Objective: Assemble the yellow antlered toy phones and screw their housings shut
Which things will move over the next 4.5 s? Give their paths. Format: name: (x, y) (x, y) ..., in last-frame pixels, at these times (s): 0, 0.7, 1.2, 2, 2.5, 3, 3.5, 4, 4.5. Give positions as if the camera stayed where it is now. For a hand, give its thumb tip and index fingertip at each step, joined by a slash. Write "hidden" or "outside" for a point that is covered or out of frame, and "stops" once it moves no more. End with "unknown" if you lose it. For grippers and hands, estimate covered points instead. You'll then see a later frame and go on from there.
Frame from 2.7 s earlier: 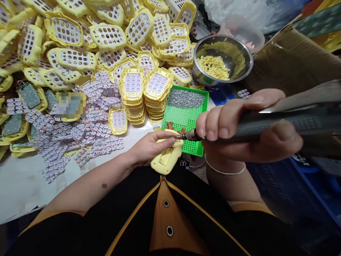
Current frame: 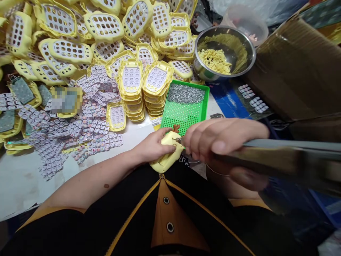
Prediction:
assembled yellow antlered toy phone: (167, 152) (163, 129) (164, 129) (164, 128) (164, 129) stops
electric screwdriver: (272, 158) (274, 105) (271, 106) (283, 170) (276, 160) (273, 170) (268, 104) (266, 102) (267, 170)
left hand: (178, 149)/(176, 133) (170, 126)/(166, 117) (170, 125)/(165, 118) (169, 123)/(163, 116) (172, 122)/(165, 114) (174, 123)/(169, 116) stops
right hand: (232, 184)/(221, 165) (210, 113)/(214, 102) (208, 113)/(213, 101) (254, 185)/(253, 162) (220, 174)/(217, 163) (240, 189)/(230, 175) (209, 112)/(211, 103) (206, 112)/(208, 102) (254, 191)/(245, 169)

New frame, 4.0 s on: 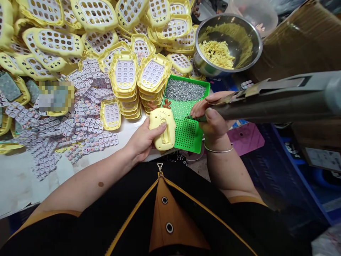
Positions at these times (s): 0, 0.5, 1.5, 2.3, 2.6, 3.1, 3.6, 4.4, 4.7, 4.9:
assembled yellow antlered toy phone: (163, 128) (163, 129) (163, 130) (116, 185) (94, 189) (72, 193) (47, 222) hidden hidden hidden
electric screwdriver: (272, 102) (270, 185) (257, 216) (202, 211) hidden hidden hidden hidden hidden hidden
left hand: (170, 123)/(165, 113) (170, 123)/(165, 115) (170, 125)/(166, 117) (110, 206)/(124, 169) (80, 222)/(90, 185) (54, 222)/(67, 188) (35, 239)/(46, 206) (56, 195)/(65, 182) (10, 156)/(14, 148) (16, 117)/outside
right hand: (204, 112)/(206, 101) (255, 214)/(246, 189) (212, 235)/(202, 215) (147, 210)/(141, 185) (105, 202)/(107, 181) (86, 204)/(89, 180) (81, 212)/(82, 187) (66, 123)/(68, 121) (76, 115)/(81, 115) (72, 119)/(69, 115)

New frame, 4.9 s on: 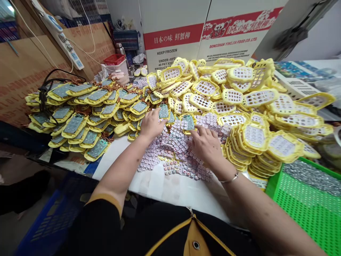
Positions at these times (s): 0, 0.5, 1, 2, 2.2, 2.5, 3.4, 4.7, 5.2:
antlered yellow housing with circuit board: (164, 112) (163, 112) (162, 111) (197, 133) (206, 139) (204, 163) (186, 178) (197, 200) (182, 175)
yellow front housing with keypad: (216, 151) (216, 151) (216, 151) (216, 151) (216, 151) (216, 151) (220, 158) (223, 192) (207, 180)
left hand: (166, 120)/(161, 109) (169, 118)/(157, 100) (169, 120)/(157, 100) (182, 125)/(180, 124) (177, 124)/(175, 125) (193, 139)/(190, 135) (188, 174)/(198, 166) (200, 202)/(204, 193) (172, 154)/(193, 158)
right hand: (193, 137)/(190, 133) (200, 159)/(197, 157) (194, 156)/(190, 153) (205, 132)/(200, 135) (213, 140)/(206, 141) (216, 165)/(207, 166) (232, 177)/(225, 171) (224, 195)/(207, 181) (222, 191)/(204, 170)

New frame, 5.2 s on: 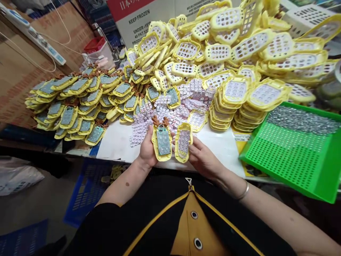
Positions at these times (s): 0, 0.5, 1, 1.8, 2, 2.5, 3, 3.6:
antlered yellow housing with circuit board: (163, 142) (168, 144) (175, 158) (177, 158) (175, 157) (174, 152) (175, 159) (167, 160)
yellow front housing with keypad: (183, 142) (206, 138) (212, 141) (211, 141) (208, 142) (206, 137) (206, 144) (207, 144)
left hand: (151, 126)/(171, 126) (167, 132)/(171, 133) (175, 140)/(179, 141) (177, 143)/(180, 142) (176, 142)/(180, 140) (176, 141)/(181, 139) (181, 150)/(184, 146) (173, 151)/(174, 148)
right hand: (188, 145)/(179, 134) (216, 138)/(202, 134) (222, 141)/(207, 136) (221, 141)/(205, 136) (217, 139)/(203, 136) (211, 138)/(199, 135) (214, 142)/(200, 141) (210, 139)/(202, 138)

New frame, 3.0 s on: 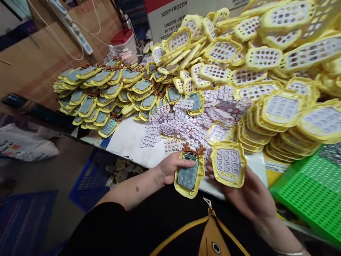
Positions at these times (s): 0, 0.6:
antlered yellow housing with circuit board: (189, 173) (179, 171)
left hand: (198, 166)/(201, 160) (188, 163)/(188, 159)
right hand: (240, 164)/(221, 157) (235, 159)/(223, 155)

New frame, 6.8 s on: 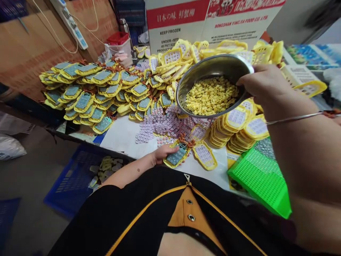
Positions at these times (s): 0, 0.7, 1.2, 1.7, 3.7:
antlered yellow housing with circuit board: (176, 154) (161, 139) (173, 129) (181, 111) (164, 130)
steel bowl of small yellow parts: hidden (199, 75) (216, 76) (239, 64) hidden
left hand: (179, 149)/(183, 151) (161, 126)/(167, 135) (171, 117)/(181, 124) (175, 99)/(190, 104) (162, 118)/(164, 114)

